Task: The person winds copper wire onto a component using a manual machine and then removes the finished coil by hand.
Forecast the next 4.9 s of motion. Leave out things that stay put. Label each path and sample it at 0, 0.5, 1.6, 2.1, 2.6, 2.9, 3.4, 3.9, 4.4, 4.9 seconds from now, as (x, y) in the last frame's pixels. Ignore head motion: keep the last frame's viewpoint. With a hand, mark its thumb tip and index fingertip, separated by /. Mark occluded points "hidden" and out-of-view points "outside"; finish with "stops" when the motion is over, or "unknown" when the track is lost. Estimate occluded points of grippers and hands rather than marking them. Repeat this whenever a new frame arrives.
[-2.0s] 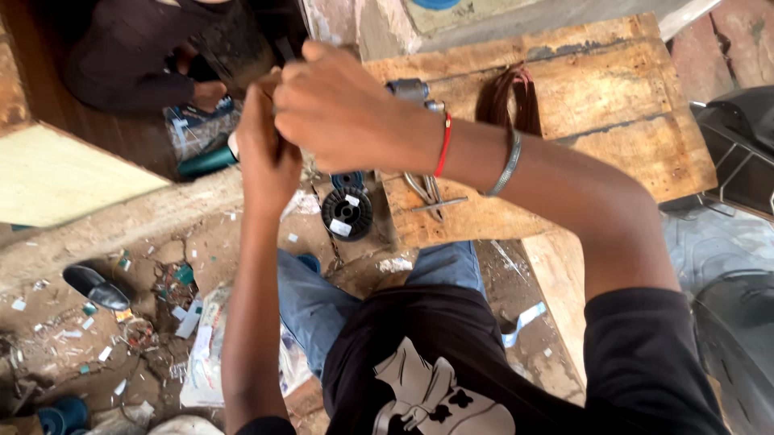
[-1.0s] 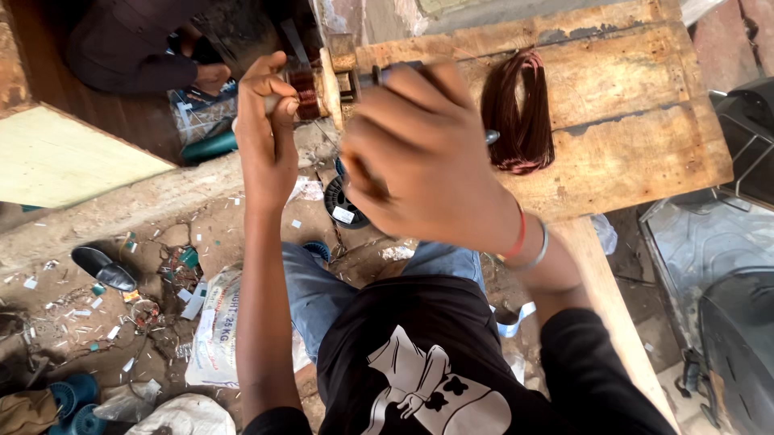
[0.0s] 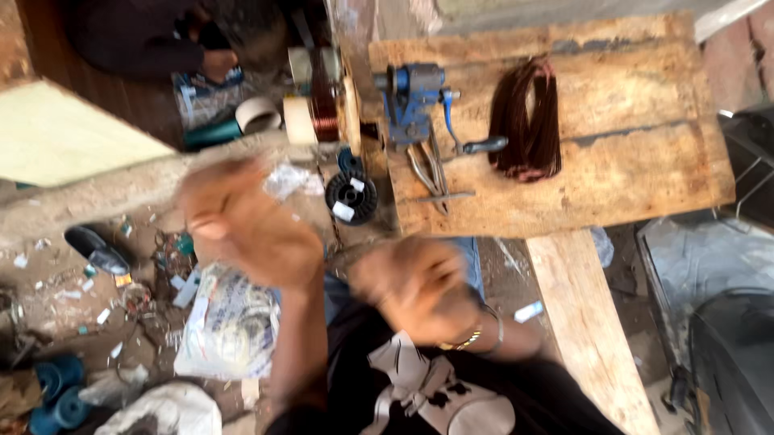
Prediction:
copper wire coil: (323, 103) (323, 103) (323, 103) (324, 80) (320, 82) (316, 75) (275, 181) (382, 235) (379, 233) (391, 252)
wooden winding arm with cylinder formers: (350, 111) (350, 111) (350, 111) (359, 67) (365, 54) (366, 57) (356, 77) stops
left hand: (255, 209)/(263, 219) (334, 159)/(344, 159) (316, 144)/(313, 147) (339, 25)/(336, 42) outside outside/(301, 1) (213, 134)/(238, 173) (360, 213)/(362, 207) (359, 217)/(363, 204) (376, 209)/(378, 202)
right hand: (410, 313)/(400, 302) (392, 115)/(395, 109) (381, 186)/(375, 158) (344, 135)/(332, 141) (344, 138)/(335, 145) (330, 140)/(318, 143) (357, 175)/(352, 168) (386, 209)/(381, 207) (397, 201)/(385, 196) (395, 182)/(400, 186)

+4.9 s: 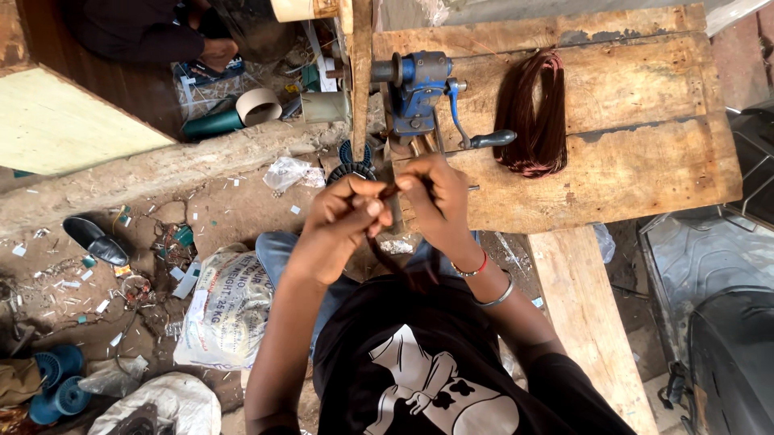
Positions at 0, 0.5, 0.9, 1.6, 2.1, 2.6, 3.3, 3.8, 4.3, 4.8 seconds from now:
copper wire coil: (394, 248) (389, 241) (383, 236) (394, 215) (531, 128) (529, 109) hidden hidden hidden hidden
blue crank with black handle: (476, 141) (476, 141) (476, 141) (476, 141) (476, 141) (476, 141) (471, 130) (471, 121) (468, 85) (469, 53)
left hand: (380, 204)/(382, 196) (368, 198)/(380, 183) (373, 202)/(384, 193) (316, 181)/(325, 174) (335, 166)/(332, 140) (324, 167)/(325, 155) (340, 200)/(355, 217) (346, 204)/(360, 226) (347, 207)/(359, 231) (348, 213)/(361, 235)
right hand: (400, 176)/(404, 180) (396, 187)/(387, 182) (399, 195)/(404, 190) (416, 228)/(417, 228) (543, 215)/(541, 203) (532, 134)/(540, 125) (463, 136)/(455, 96) (472, 134)/(456, 92) (459, 97)/(457, 81) (491, 3)/outside

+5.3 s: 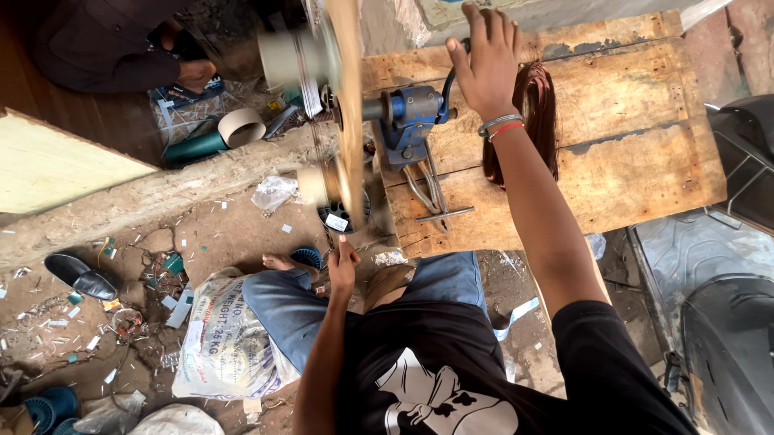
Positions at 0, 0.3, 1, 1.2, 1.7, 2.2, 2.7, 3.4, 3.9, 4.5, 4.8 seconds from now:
copper wire coil: (314, 127) (317, 134) (320, 143) (315, 135) (319, 136) (317, 132) (311, 130) (306, 128) (306, 96) (310, 125) (309, 123)
blue crank with black handle: (457, 60) (451, 55) (450, 123) (441, 140) (467, 163) (491, 112) (464, 49) (451, 120) (466, 170) (487, 106) (477, 62)
right hand: (452, 41)/(466, 5) (449, 59)/(455, 26) (444, 139)/(447, 117) (454, 155)/(449, 131) (481, 167)/(477, 160) (498, 106)/(501, 92) (472, 50)/(472, 35) (447, 121)/(447, 108) (468, 171)/(470, 164) (500, 95)/(501, 84) (490, 62)/(487, 43)

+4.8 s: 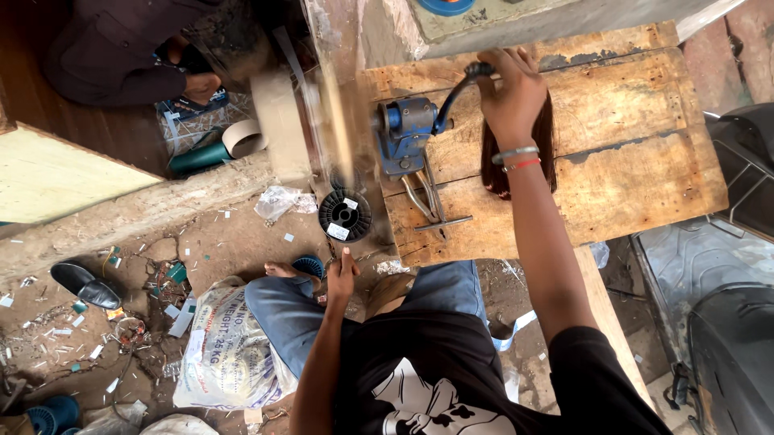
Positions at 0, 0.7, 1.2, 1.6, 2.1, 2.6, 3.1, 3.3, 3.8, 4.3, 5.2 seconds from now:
copper wire coil: (311, 133) (312, 137) (316, 144) (313, 139) (303, 99) (308, 124) (303, 92) (302, 88) (302, 102) (308, 142) (300, 108)
blue crank with black handle: (469, 75) (447, 115) (455, 174) (477, 148) (471, 68) (442, 90) (450, 159) (463, 175) (485, 124) (457, 58) (448, 161)
right hand: (485, 74)/(481, 55) (449, 121)/(442, 110) (461, 180)/(458, 172) (484, 151)/(487, 140) (484, 67)/(481, 53) (448, 90)/(446, 82) (458, 159)/(452, 158) (468, 179)/(469, 171) (494, 118)/(497, 108) (465, 58)/(465, 45) (452, 167)/(451, 158)

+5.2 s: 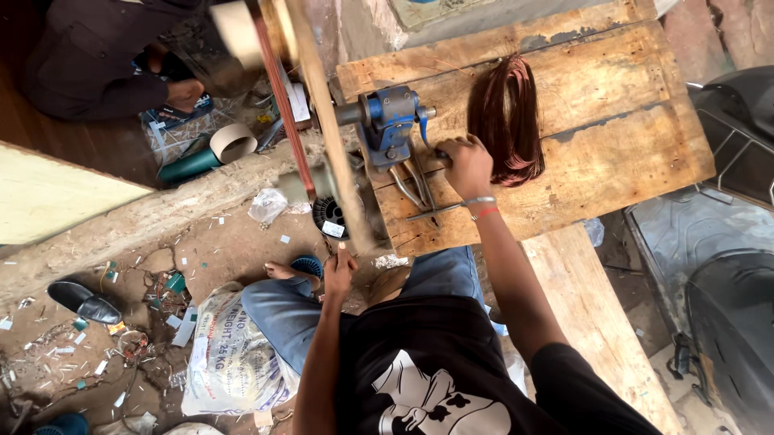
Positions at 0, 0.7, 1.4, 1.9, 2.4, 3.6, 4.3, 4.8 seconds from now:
copper wire coil: (285, 109) (293, 119) (290, 101) (297, 126) (288, 104) (290, 114) (295, 116) (290, 125)
blue crank with black handle: (435, 150) (464, 108) (427, 65) (433, 138) (458, 153) (430, 97) (460, 150) (456, 72)
right hand: (440, 155)/(438, 147) (477, 104)/(480, 91) (435, 63)/(433, 53) (443, 141)/(431, 133) (476, 155)/(467, 150) (429, 101)/(425, 94) (474, 145)/(468, 143) (471, 65)/(467, 56)

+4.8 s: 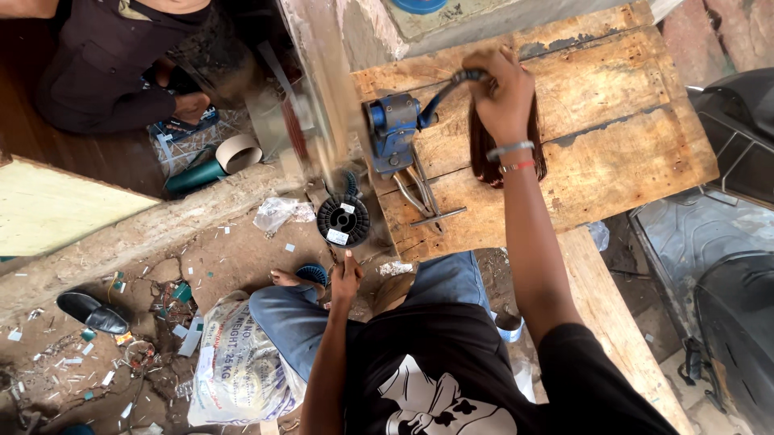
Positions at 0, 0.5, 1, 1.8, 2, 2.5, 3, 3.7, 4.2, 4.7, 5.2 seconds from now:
copper wire coil: (295, 133) (287, 104) (303, 139) (289, 103) (293, 115) (304, 154) (300, 142) (303, 147) (291, 119) (300, 129) (304, 147)
blue crank with black handle: (457, 80) (428, 75) (438, 152) (465, 95) (452, 63) (428, 99) (443, 168) (460, 91) (426, 82) (437, 161) (464, 158)
left hand: (347, 252)/(359, 277) (346, 253)/(358, 278) (345, 253)/(358, 277) (346, 252)/(358, 276) (346, 253)/(358, 277) (346, 255)/(359, 281) (347, 257)/(358, 282) (349, 259)/(360, 284) (347, 258)/(359, 284) (345, 259)/(356, 284) (339, 279)/(354, 294)
right hand: (472, 73)/(467, 64) (427, 74)/(428, 65) (443, 159)/(438, 151) (477, 93)/(475, 81) (467, 66)/(461, 51) (430, 95)/(423, 88) (449, 175)/(447, 166) (480, 88)/(474, 77) (428, 79)/(427, 71) (441, 168)/(439, 157) (480, 151)/(476, 150)

